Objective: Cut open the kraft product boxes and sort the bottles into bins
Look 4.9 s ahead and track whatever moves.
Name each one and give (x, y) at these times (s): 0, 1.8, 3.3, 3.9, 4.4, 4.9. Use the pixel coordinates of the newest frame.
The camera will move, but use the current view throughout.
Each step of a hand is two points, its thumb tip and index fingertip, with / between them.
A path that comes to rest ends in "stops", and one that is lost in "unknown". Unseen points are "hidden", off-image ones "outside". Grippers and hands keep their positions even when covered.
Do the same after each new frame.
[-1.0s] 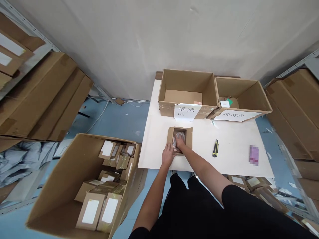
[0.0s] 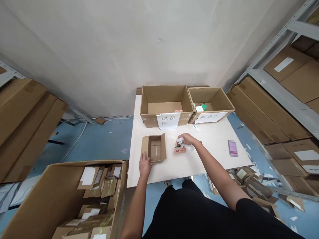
pink product pack: (179, 147) (181, 152) (204, 124) (189, 116) (180, 109) (180, 109)
translucent white packing wrap: (183, 143) (191, 147) stops
left hand: (152, 162)/(151, 161) (178, 152)/(178, 151) (213, 132)/(204, 124) (190, 123)/(185, 115) (180, 119)/(178, 114) (192, 159)/(192, 156)

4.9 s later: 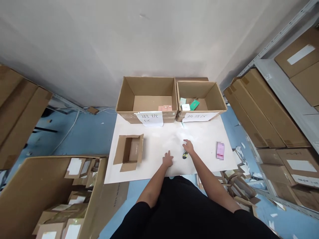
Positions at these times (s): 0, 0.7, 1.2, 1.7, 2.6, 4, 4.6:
small open kraft box: (131, 151) (131, 151) (131, 151) (135, 156) (159, 144) hidden hidden
translucent white packing wrap: (175, 147) (169, 159) (162, 159) (129, 151) (154, 152) hidden hidden
left hand: (174, 160)/(175, 157) (162, 173)/(162, 165) (156, 161)/(160, 155) (137, 167)/(136, 162) (150, 160)/(152, 158) (259, 164)/(266, 162) (189, 152)/(190, 141)
right hand: (184, 144)/(183, 140) (171, 162)/(170, 157) (164, 154)/(164, 150) (134, 156)/(132, 156) (162, 161)/(161, 158) (280, 181)/(285, 176) (202, 149)/(203, 138)

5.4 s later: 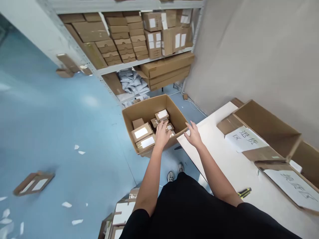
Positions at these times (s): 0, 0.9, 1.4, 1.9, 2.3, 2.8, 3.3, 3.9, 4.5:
taped kraft box with white labels: hidden (160, 115) (161, 124) (160, 123) (157, 114) (165, 114) (212, 135) (225, 163) (231, 161)
left hand: (169, 131)/(168, 122) (159, 119)/(156, 115) (163, 130)/(157, 128) unknown
right hand: (185, 132)/(185, 123) (165, 115)/(164, 110) (166, 126)/(165, 121) (165, 125)/(164, 120) (163, 116)/(161, 113) (170, 119)/(169, 114) (212, 145)/(215, 140) (218, 178)/(223, 170) (228, 178)/(233, 169)

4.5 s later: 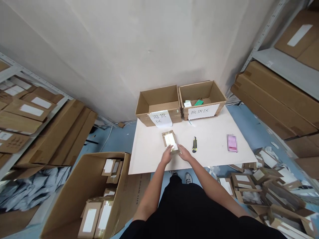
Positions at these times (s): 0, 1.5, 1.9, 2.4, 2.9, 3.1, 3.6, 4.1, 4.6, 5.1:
taped kraft box with white labels: (170, 141) (172, 142) (171, 141) (171, 142) (171, 141) (172, 142) (180, 141) (180, 138) (178, 139) (178, 141)
yellow and black utility knife: (194, 145) (178, 134) (171, 137) (172, 138) (175, 146) (175, 150) (192, 153) (197, 145) (194, 144) (191, 145)
left hand: (170, 155)/(173, 146) (170, 151)/(167, 139) (172, 151)/(170, 143) (169, 152)/(168, 143) (168, 151)/(167, 144) (168, 151)/(167, 144) (179, 155)/(176, 151) (176, 148)/(178, 139) (173, 143)/(172, 135) (173, 147)/(174, 138)
right hand: (179, 154)/(176, 144) (179, 138)/(180, 132) (171, 144)/(170, 135) (170, 146)/(171, 137) (173, 154)/(174, 146) (176, 158)/(174, 150) (194, 156)/(191, 149) (197, 150)/(199, 144) (192, 149)/(194, 144) (190, 146)/(191, 144)

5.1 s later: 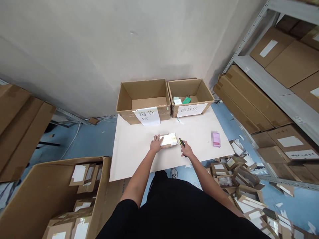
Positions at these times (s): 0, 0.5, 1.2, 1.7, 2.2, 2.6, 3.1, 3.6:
taped kraft box with white labels: (168, 141) (168, 141) (168, 140) (161, 142) (159, 144) (163, 146) stops
yellow and black utility knife: (182, 144) (179, 141) (186, 142) (168, 132) (176, 140) (180, 141) (176, 142) (175, 140)
left hand: (163, 147)/(164, 137) (163, 147)/(163, 137) (164, 147)/(163, 137) (159, 150)/(159, 145) (162, 150)/(161, 140) (165, 150)/(163, 143) stops
right hand: (181, 145)/(182, 143) (178, 141)/(178, 139) (182, 143)/(184, 143) (165, 138)/(169, 133) (169, 143)/(176, 140) (177, 139)/(178, 140) (175, 142)/(177, 145) (174, 141)/(176, 144)

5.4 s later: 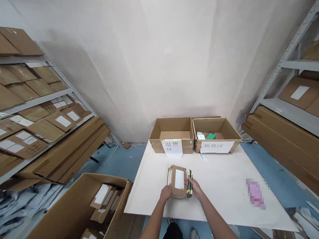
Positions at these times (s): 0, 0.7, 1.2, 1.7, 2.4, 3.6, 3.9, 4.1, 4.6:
taped kraft box with white labels: (177, 181) (174, 175) (169, 174) (171, 174) (172, 173) (172, 176) stops
yellow and black utility knife: (189, 185) (182, 185) (172, 185) (173, 168) (181, 193) (186, 181) (187, 182) (187, 181) (183, 178)
left hand: (171, 184)/(171, 186) (170, 183)/(168, 178) (166, 184)/(168, 170) (171, 185)/(169, 169) (170, 182)/(169, 169) (174, 181)/(174, 173) stops
right hand: (189, 176)/(187, 178) (179, 176)/(179, 178) (169, 174)/(171, 179) (172, 171)/(172, 165) (174, 190)/(174, 185) (185, 176)/(188, 173) (187, 181)/(187, 176) (185, 180)/(186, 175) (182, 183)/(183, 179)

